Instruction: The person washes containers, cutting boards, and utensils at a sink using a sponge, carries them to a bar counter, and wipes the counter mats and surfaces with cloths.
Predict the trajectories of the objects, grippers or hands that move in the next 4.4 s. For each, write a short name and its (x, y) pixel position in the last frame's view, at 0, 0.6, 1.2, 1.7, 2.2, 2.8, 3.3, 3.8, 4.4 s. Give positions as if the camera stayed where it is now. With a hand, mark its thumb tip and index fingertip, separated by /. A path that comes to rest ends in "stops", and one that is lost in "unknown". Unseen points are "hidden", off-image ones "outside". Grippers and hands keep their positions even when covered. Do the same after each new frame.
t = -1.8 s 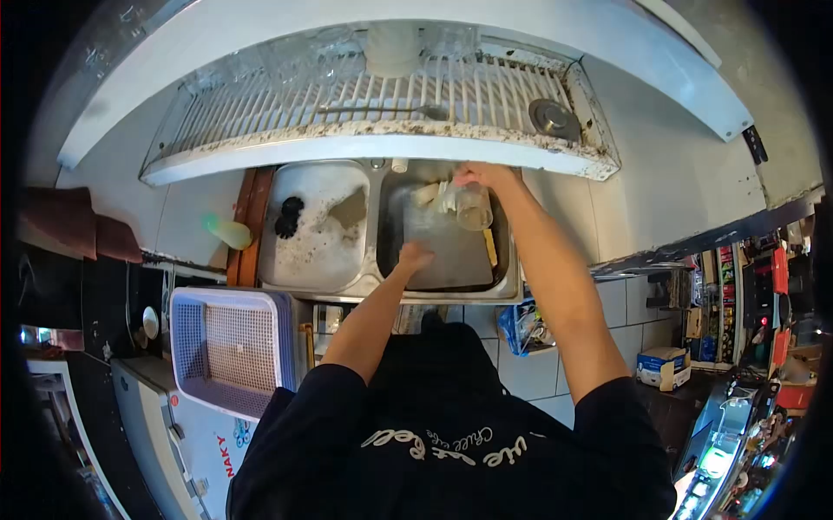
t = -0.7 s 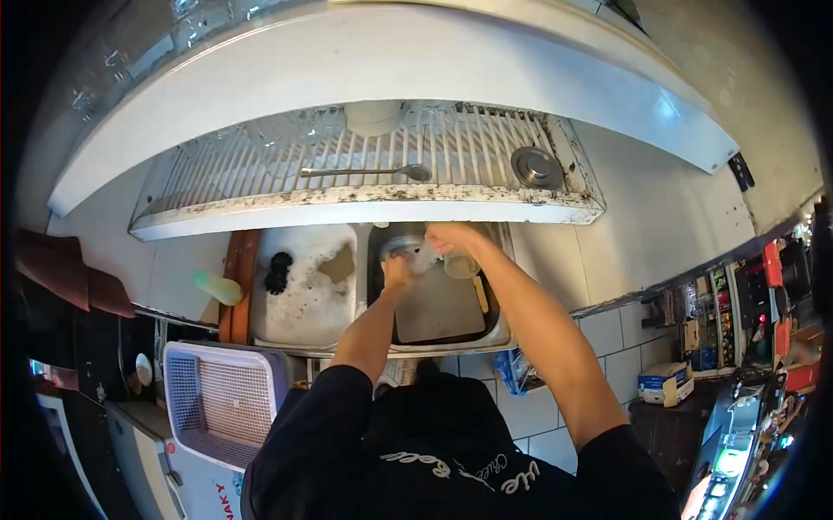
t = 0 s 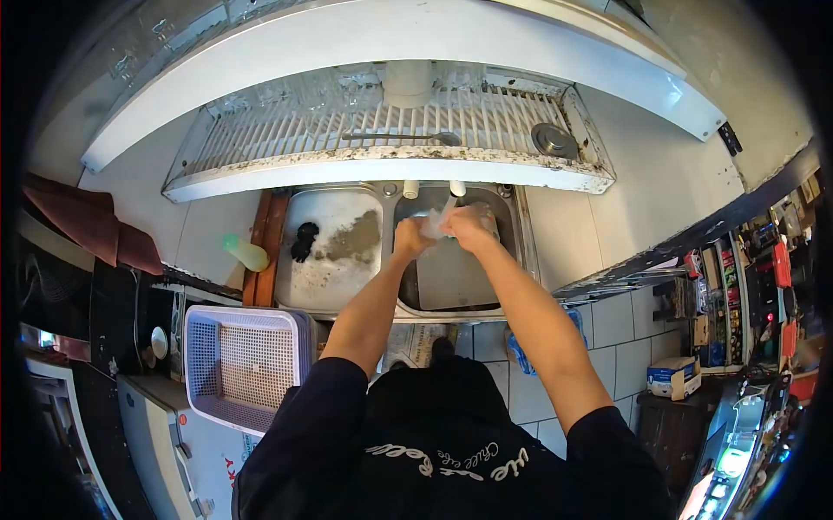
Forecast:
clear plastic measuring jug with yellow mark: (479, 221) (481, 223) (481, 221) (481, 216) (477, 221) (439, 231) (412, 237) (414, 256) (431, 232)
small clear measuring cup: (433, 226) (426, 225) (435, 232) (429, 217) (399, 246) (274, 288) (218, 369) (215, 378) (215, 398)
left hand: (435, 242)/(424, 228) (440, 240)/(434, 234) (435, 243)/(428, 226) (437, 225)/(433, 214) (387, 246)/(403, 242) (261, 280)/(271, 273) (205, 371)/(213, 355) (200, 384)/(206, 369) (200, 403)/(205, 390)
right hand: (448, 215)/(446, 215) (451, 211)/(447, 209) (450, 210)/(446, 205) (448, 210)/(443, 204) (459, 223)/(458, 218) (443, 246)/(436, 244) (431, 230)/(422, 225) (438, 245)/(433, 244) (426, 244)/(425, 241)

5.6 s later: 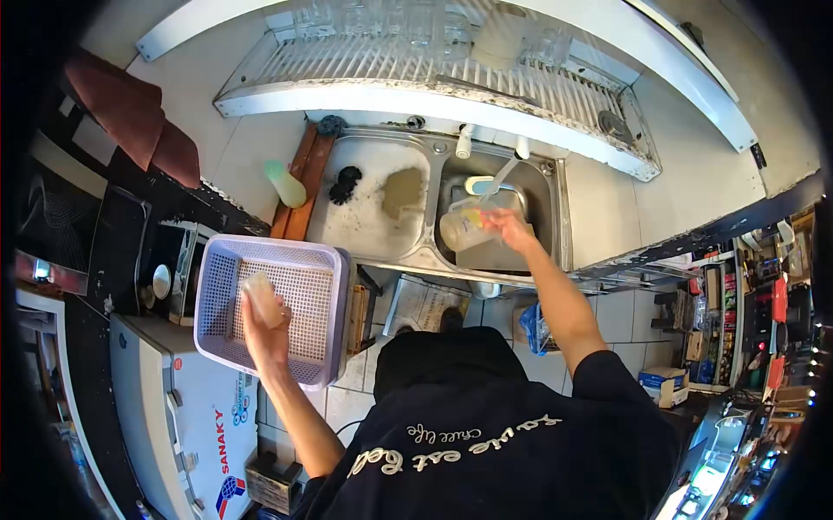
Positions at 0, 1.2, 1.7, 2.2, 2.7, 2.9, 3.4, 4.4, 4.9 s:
clear plastic measuring jug with yellow mark: (465, 226) (487, 198) (464, 215) (455, 214) (405, 230) (389, 265) (268, 322) stops
small clear measuring cup: (263, 299) (463, 174) (421, 184) (431, 162) (399, 231) hidden hidden hidden hidden
steel cutting board: (492, 242) (492, 242) (492, 242) (492, 242) (492, 242) (492, 242) (492, 242) (474, 211) (481, 206)
left hand: (244, 298)/(256, 286) (473, 174)/(457, 172) (408, 188)/(404, 193) (422, 169)/(405, 160) (398, 244)/(386, 226) (357, 270)/(352, 253) (259, 339)/(250, 336) (466, 224)/(466, 215) (457, 193)/(461, 180)
right hand: (492, 220)/(485, 213) (496, 206)/(495, 209) (482, 215)/(482, 219) (475, 228)/(473, 229) (423, 258)/(418, 254) (461, 228)/(462, 214) (510, 253)/(519, 256) (501, 167)/(501, 166) (494, 162)/(490, 166)

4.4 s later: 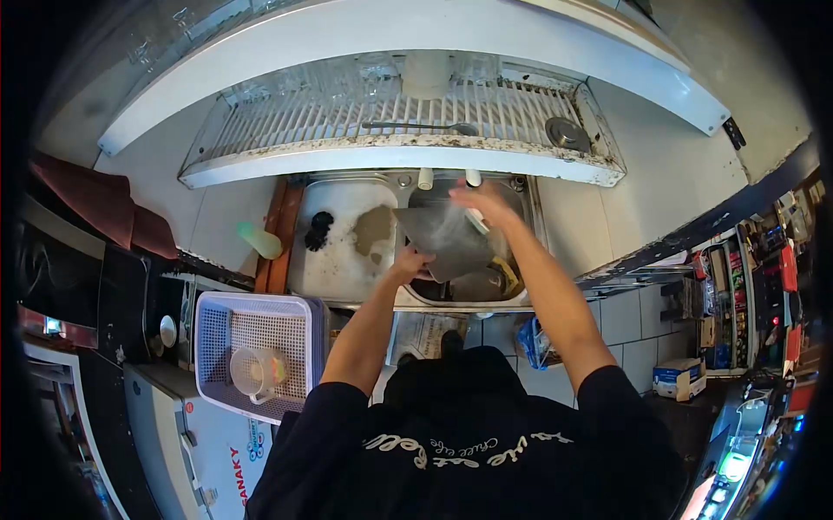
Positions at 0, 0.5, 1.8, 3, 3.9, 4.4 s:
steel cutting board: (445, 240) (450, 234) (457, 204) (453, 203) (459, 201) (405, 221)
left hand: (432, 258)/(433, 248) (422, 227)/(425, 213) (447, 229)/(443, 230) (443, 192)/(443, 186) (443, 198)/(438, 196) (384, 230)/(379, 232)
right hand: (456, 197)/(457, 195) (444, 195)/(442, 199) (513, 148)/(493, 155) (503, 149)/(485, 149) (484, 167)/(477, 167) (482, 176)/(480, 174)

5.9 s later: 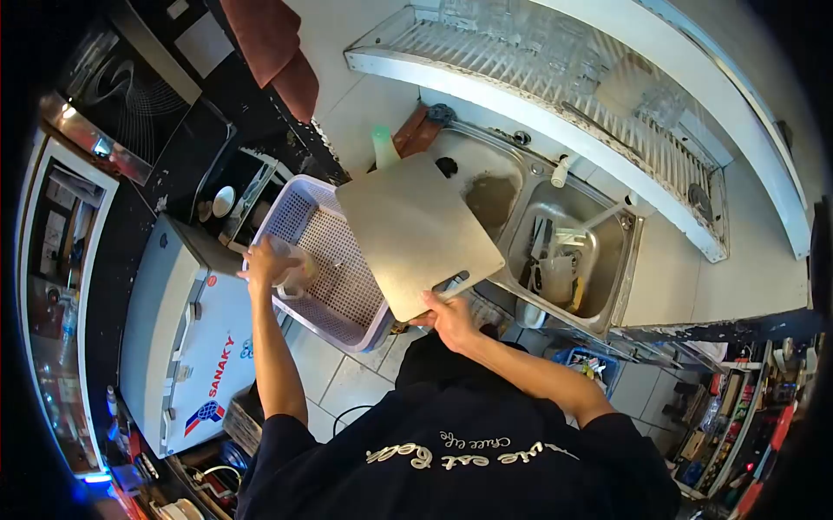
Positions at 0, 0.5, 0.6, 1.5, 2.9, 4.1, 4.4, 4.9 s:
steel cutting board: (418, 234) (397, 241) (389, 243) (381, 240) stops
large clear plastic pitcher: (556, 278) (556, 278) (556, 278) (582, 213) (582, 216) (269, 176) (255, 197) (288, 209)
left hand: (290, 257)/(268, 234) (352, 257)/(351, 259) (342, 258)/(341, 260) (488, 251)/(489, 242) (565, 215)/(569, 215) (283, 202)/(279, 187) (269, 223)/(247, 195) (282, 244)/(276, 196)
right hand: (429, 295)/(422, 298) (406, 324)/(401, 329) (437, 323)/(431, 327) (577, 225)/(593, 232) (622, 197)/(617, 193) (518, 270)/(520, 262) (533, 251)/(538, 251) (572, 228)/(588, 229)

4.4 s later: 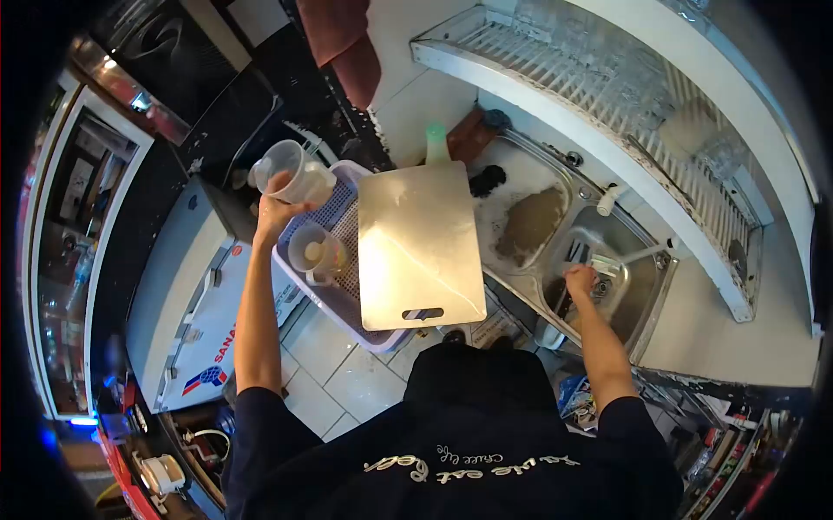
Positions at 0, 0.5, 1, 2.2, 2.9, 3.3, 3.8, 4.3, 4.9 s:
large clear plastic pitcher: (295, 175) (330, 193) (344, 203) stops
small clear plastic container: hidden (604, 262) (622, 258) (597, 252) (281, 247) (312, 254) stops
bunch of black-handled knives: (571, 268) (571, 268) (571, 268) (571, 268) (571, 268) (576, 280) (607, 278) (629, 266) (626, 263)
left hand: (309, 207)/(288, 173) (319, 229)/(319, 179) (356, 187)/(353, 159) (614, 242)/(613, 226) (302, 246)/(268, 243) (335, 242)/(296, 231) (597, 272)/(581, 280) (609, 263)/(612, 278) (611, 254)/(613, 261)
right hand: (567, 275)/(572, 276) (609, 259)/(624, 262) (620, 263)/(631, 258) (639, 255)/(636, 250) (557, 292)/(568, 293) (560, 288)/(568, 290) (588, 274)/(585, 277) (619, 267)/(615, 271) (626, 265)/(623, 265)

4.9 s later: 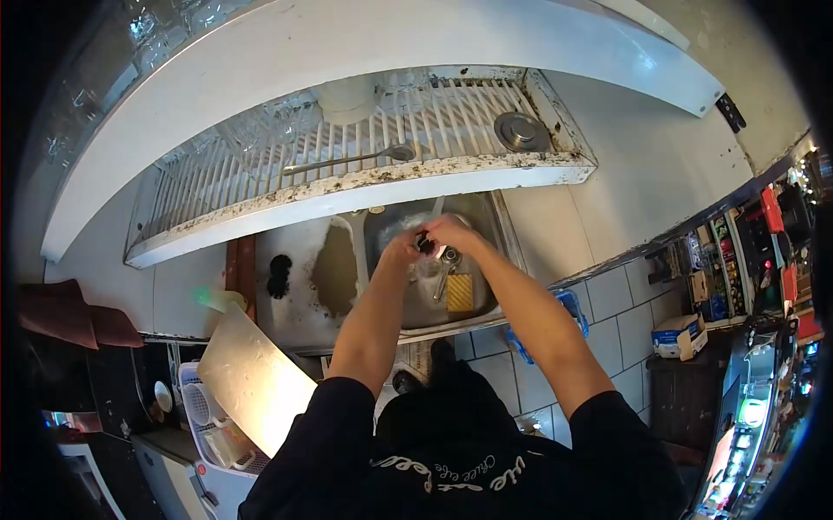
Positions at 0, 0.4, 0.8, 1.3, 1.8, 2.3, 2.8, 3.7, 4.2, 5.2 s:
bunch of black-handled knives: (426, 238) (425, 225) (424, 225) (388, 268) (202, 408) (174, 454) (170, 445) (179, 431) (185, 431) (187, 436)
yellow sponge: (459, 292) (459, 292) (459, 292) (459, 292) (456, 292) (450, 296) (441, 264) (451, 249) (386, 247) (330, 231)
left hand: (421, 230)/(429, 233) (420, 214)/(424, 216) (419, 213)/(422, 217) (391, 277)/(381, 287) (208, 437)/(207, 430) (173, 468)/(175, 464) (162, 459)/(166, 463) (181, 426)/(178, 433) (180, 449)/(177, 440) (158, 456)/(166, 454)
right hand: (433, 233)/(432, 235) (444, 207)/(439, 209) (444, 207)/(439, 209) (438, 231)/(436, 231) (454, 306)/(459, 302) (454, 305)/(459, 301) (442, 272)/(446, 270) (451, 248)/(456, 242) (397, 252)/(395, 248) (368, 209)/(378, 206)

